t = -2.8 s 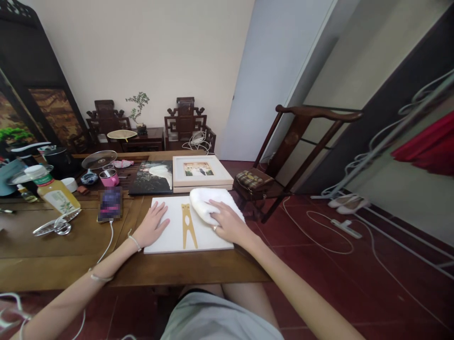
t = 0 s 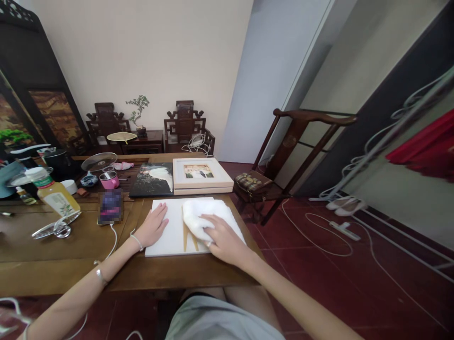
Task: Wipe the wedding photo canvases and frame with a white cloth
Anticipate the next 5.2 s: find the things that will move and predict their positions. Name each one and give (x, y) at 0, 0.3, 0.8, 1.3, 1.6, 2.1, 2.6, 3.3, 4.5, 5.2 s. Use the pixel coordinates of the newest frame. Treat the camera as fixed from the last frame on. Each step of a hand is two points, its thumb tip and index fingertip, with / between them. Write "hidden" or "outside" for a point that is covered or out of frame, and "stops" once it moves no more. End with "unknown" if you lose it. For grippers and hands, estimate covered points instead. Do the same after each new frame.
white cloth: (209, 218) (197, 212) (194, 214) (194, 244) (193, 212) (184, 241) (178, 201) (210, 204) (225, 241) (211, 207)
left hand: (168, 220)/(169, 208) (167, 219)/(168, 208) (165, 217)/(167, 207) (163, 219)/(167, 208) (164, 218)/(167, 208) (158, 207)/(163, 205) (166, 223)/(170, 210) stops
right hand: (207, 238)/(199, 235) (192, 235)/(185, 231) (192, 235)/(182, 228) (190, 279)/(186, 275) (189, 231)/(181, 224) (190, 274)/(179, 267) (170, 206)/(173, 211) (209, 210)/(209, 213) (236, 271)/(222, 276) (207, 220)/(207, 217)

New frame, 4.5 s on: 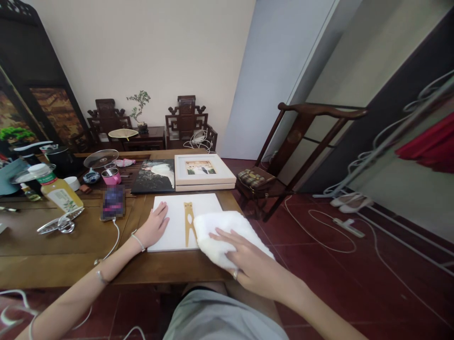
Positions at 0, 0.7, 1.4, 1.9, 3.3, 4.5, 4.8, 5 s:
white cloth: (227, 237) (213, 203) (210, 200) (220, 225) (194, 208) (189, 217) (193, 236) (189, 209)
right hand: (238, 267)/(224, 271) (209, 216)/(209, 213) (206, 208)/(209, 210) (219, 243)/(218, 243) (188, 224)/(182, 219) (182, 243)/(176, 238) (185, 263)/(178, 256) (182, 227)/(176, 220)

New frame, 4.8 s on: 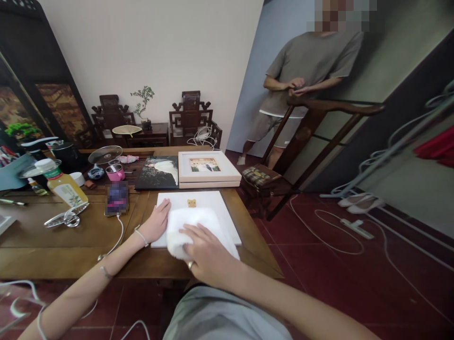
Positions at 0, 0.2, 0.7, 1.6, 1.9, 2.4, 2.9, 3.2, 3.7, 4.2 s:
white cloth: (197, 233) (193, 206) (185, 230) (194, 198) (216, 201) (224, 223) (218, 208) (232, 245) (215, 196) (232, 243)
left hand: (168, 215)/(174, 204) (168, 207)/(171, 199) (163, 200)/(169, 199) (173, 217)/(177, 211) stops
right hand: (189, 259)/(182, 252) (186, 224)/(179, 217) (190, 256)/(188, 255) (187, 197)/(190, 202) (214, 213)/(214, 213) (228, 240)/(225, 240) (220, 228)/(216, 229) (249, 276)/(240, 283) (211, 207)/(208, 202) (248, 273)/(238, 278)

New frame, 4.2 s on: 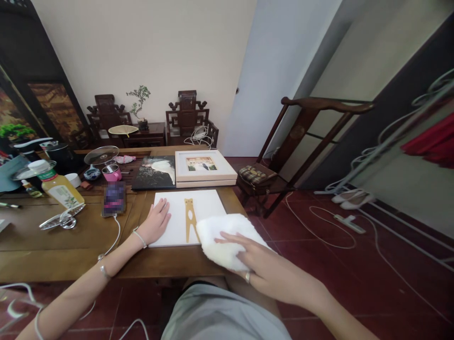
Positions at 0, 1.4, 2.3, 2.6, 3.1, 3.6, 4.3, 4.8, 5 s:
white cloth: (228, 241) (211, 195) (213, 200) (220, 231) (199, 201) (193, 220) (183, 230) (178, 195) (181, 194)
left hand: (170, 215)/(171, 205) (169, 216)/(171, 206) (169, 215)/(172, 205) (169, 215)/(172, 205) (168, 214)/(170, 203) (166, 213)/(171, 203) (157, 197)/(164, 195) (171, 213)/(175, 207) (171, 214)/(176, 208)
right hand: (244, 270)/(235, 275) (206, 206)/(205, 204) (207, 212)/(205, 210) (217, 254)/(215, 258) (190, 219)/(184, 216) (190, 244)/(184, 239) (185, 258)/(182, 253) (171, 195)/(174, 197) (174, 193)/(178, 196)

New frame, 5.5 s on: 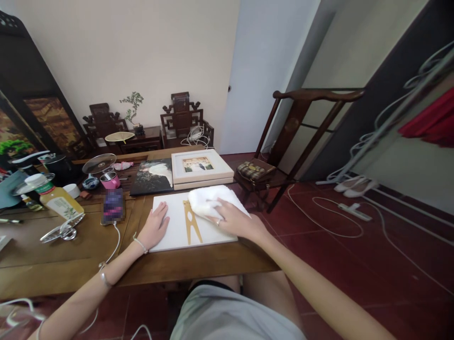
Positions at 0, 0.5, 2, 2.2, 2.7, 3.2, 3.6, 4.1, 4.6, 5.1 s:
white cloth: (212, 202) (215, 217) (207, 198) (213, 205) (214, 213) (212, 202) (218, 221) (207, 195) (222, 231) (200, 209)
right hand: (211, 216)/(209, 214) (217, 232)/(217, 231) (206, 211)/(203, 209) (212, 223)/(207, 221) (217, 230)/(211, 227) (209, 217)/(204, 213) (224, 240)/(218, 238) (206, 202)/(206, 203) (226, 247)/(224, 246) (194, 232)/(190, 231)

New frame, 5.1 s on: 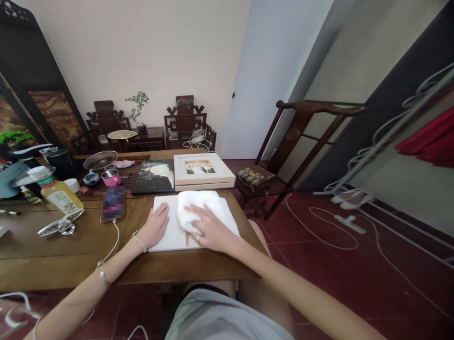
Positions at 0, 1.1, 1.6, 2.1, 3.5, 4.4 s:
white cloth: (201, 211) (196, 238) (176, 214) (189, 211) (224, 229) (229, 240)
left hand: (168, 218)/(172, 208) (166, 219)/(171, 208) (151, 200)/(156, 192) (170, 214)/(174, 208) stops
right hand: (194, 234)/(190, 233) (194, 269)/(186, 264) (175, 240)/(167, 235) (190, 222)/(189, 223) (231, 242)/(225, 242) (240, 261)/(229, 253)

